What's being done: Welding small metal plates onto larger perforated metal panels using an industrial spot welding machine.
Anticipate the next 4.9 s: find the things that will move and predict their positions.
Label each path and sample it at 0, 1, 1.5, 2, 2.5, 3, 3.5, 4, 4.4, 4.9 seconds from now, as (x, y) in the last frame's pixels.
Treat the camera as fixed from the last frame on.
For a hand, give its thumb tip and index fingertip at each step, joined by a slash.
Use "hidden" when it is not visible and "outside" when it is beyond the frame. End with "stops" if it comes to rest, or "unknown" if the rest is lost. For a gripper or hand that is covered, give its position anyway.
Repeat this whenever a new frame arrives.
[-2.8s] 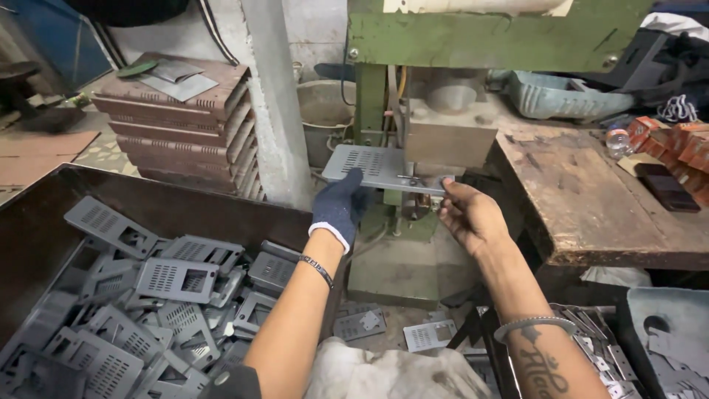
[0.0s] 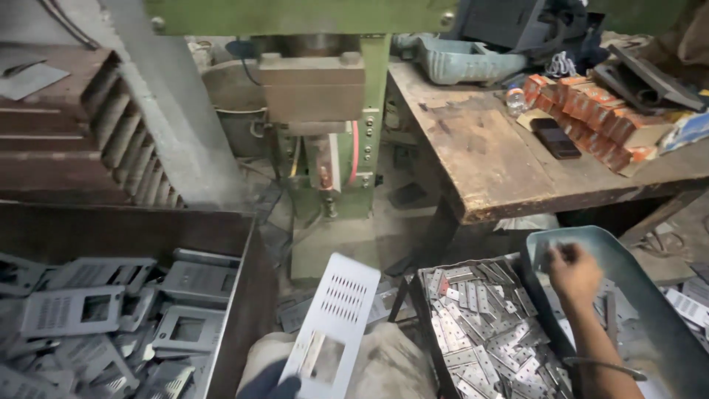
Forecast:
perforated gray metal panel: (331, 330) (308, 246) (313, 252) (313, 251) (314, 250) (317, 254) (337, 255) (345, 186) (331, 176) (329, 177)
small flat metal plate: hidden (309, 274) (309, 279) (310, 277) (310, 276) (313, 279) (328, 280) (341, 205) (334, 180) (332, 177)
left hand: (293, 369)/(303, 349) (279, 293)/(288, 279) (279, 295)/(290, 282) (279, 294)/(289, 282) (279, 292)/(290, 281) (283, 295)/(292, 281) (296, 295)/(306, 281) (307, 218)/(314, 209) (301, 190)/(305, 183) (299, 189)/(302, 182)
right hand: (545, 250)/(557, 253) (316, 274)/(326, 259) (329, 260)/(336, 249) (330, 259)/(336, 249) (329, 259)/(335, 249) (333, 262)/(340, 251) (351, 266)/(359, 255) (366, 188)/(370, 182) (352, 161)/(353, 162) (351, 158)/(354, 156)

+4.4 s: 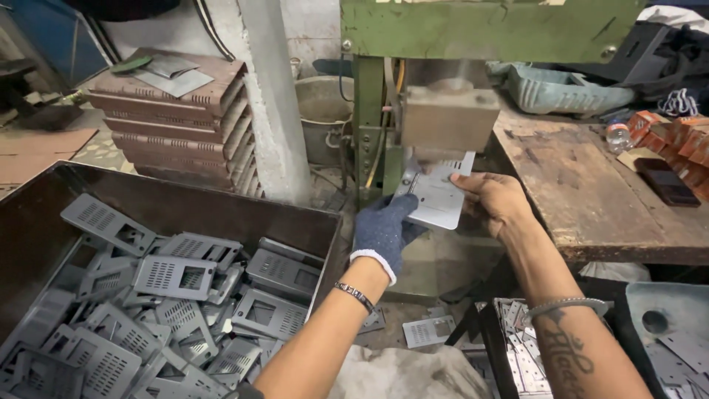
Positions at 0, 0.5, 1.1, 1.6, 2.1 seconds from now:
right hand: (457, 176)/(456, 177) (459, 173)/(459, 172) (464, 166)/(461, 164) (469, 168)/(460, 169) (474, 164)/(470, 163)

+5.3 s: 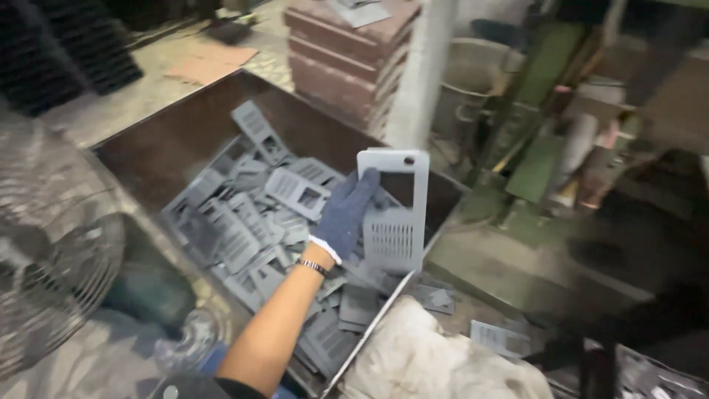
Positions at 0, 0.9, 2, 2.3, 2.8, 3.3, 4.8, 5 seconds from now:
perforated gray metal panel: (393, 211) (509, 326) (552, 260) (547, 243) (560, 238) (581, 185) (589, 169) (590, 170)
small metal hinge: hidden (546, 299) (588, 289) (576, 276) (594, 271) (618, 213) (631, 193) (632, 194)
left hand: (375, 180)/(384, 182) (549, 264)/(538, 277) (551, 289)/(563, 295) (531, 265)/(538, 260) (548, 263)/(553, 254) (574, 202)/(572, 196) (556, 161)/(553, 157) (555, 163)/(548, 161)

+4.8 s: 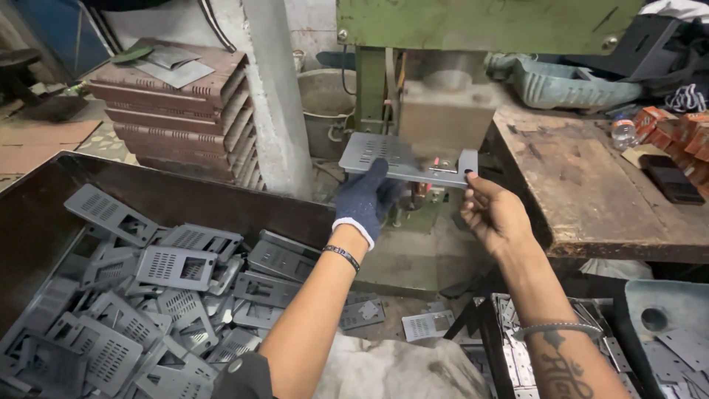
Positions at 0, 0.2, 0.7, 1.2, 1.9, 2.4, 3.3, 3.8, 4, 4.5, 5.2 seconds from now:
perforated gray metal panel: (409, 161) (409, 161) (406, 160) (380, 158) (377, 165) (399, 344) (390, 337) (394, 344) (393, 342) (391, 346) (393, 349)
small metal hinge: (442, 171) (443, 171) (437, 168) (407, 165) (403, 181) (386, 243) (354, 361) (355, 366) (352, 366) (348, 368) (347, 374)
long flat metal file: hidden hidden hidden hidden outside (653, 341) (537, 258) (479, 240) (461, 197) (449, 193) (449, 225)
left hand: (382, 163)/(380, 159) (383, 164)/(379, 163) (381, 165)/(379, 162) (351, 163)/(350, 162) (354, 175)/(356, 171) (390, 321)/(395, 318) (386, 305)/(398, 319) (389, 311)/(394, 330) (390, 311)/(392, 332) (389, 312)/(390, 332) (384, 316)/(385, 331)
right hand: (473, 176)/(473, 181) (473, 177)/(471, 182) (471, 177)/(473, 181) (440, 171)/(439, 175) (586, 276)/(585, 277) unknown

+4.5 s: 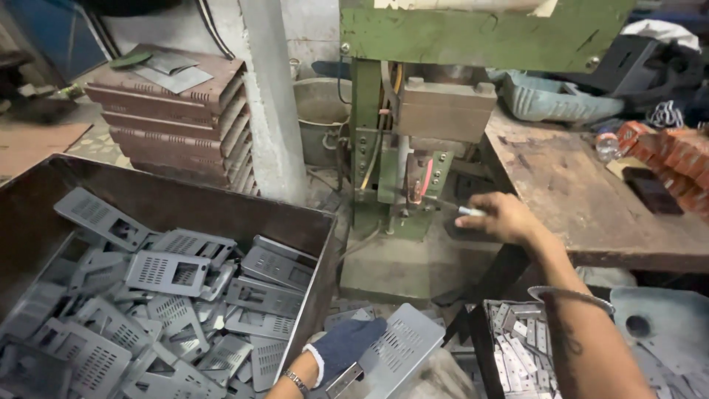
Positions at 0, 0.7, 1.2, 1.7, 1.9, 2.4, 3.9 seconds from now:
long flat metal file: (445, 205) (445, 236) (451, 201) (453, 213) (451, 257) (444, 229) hidden
left hand: (385, 323)/(387, 342) (381, 326)/(381, 341) (376, 333)/(384, 331) (373, 337)/(383, 328) (381, 327)/(384, 342) (381, 327)/(382, 342) (383, 332)/(385, 342)
right hand: (461, 234)/(472, 227) (455, 260)/(460, 250) (456, 228)/(460, 220) (462, 236)/(467, 232) (460, 276)/(467, 265) (456, 248)/(457, 244) (474, 260)/(482, 247)

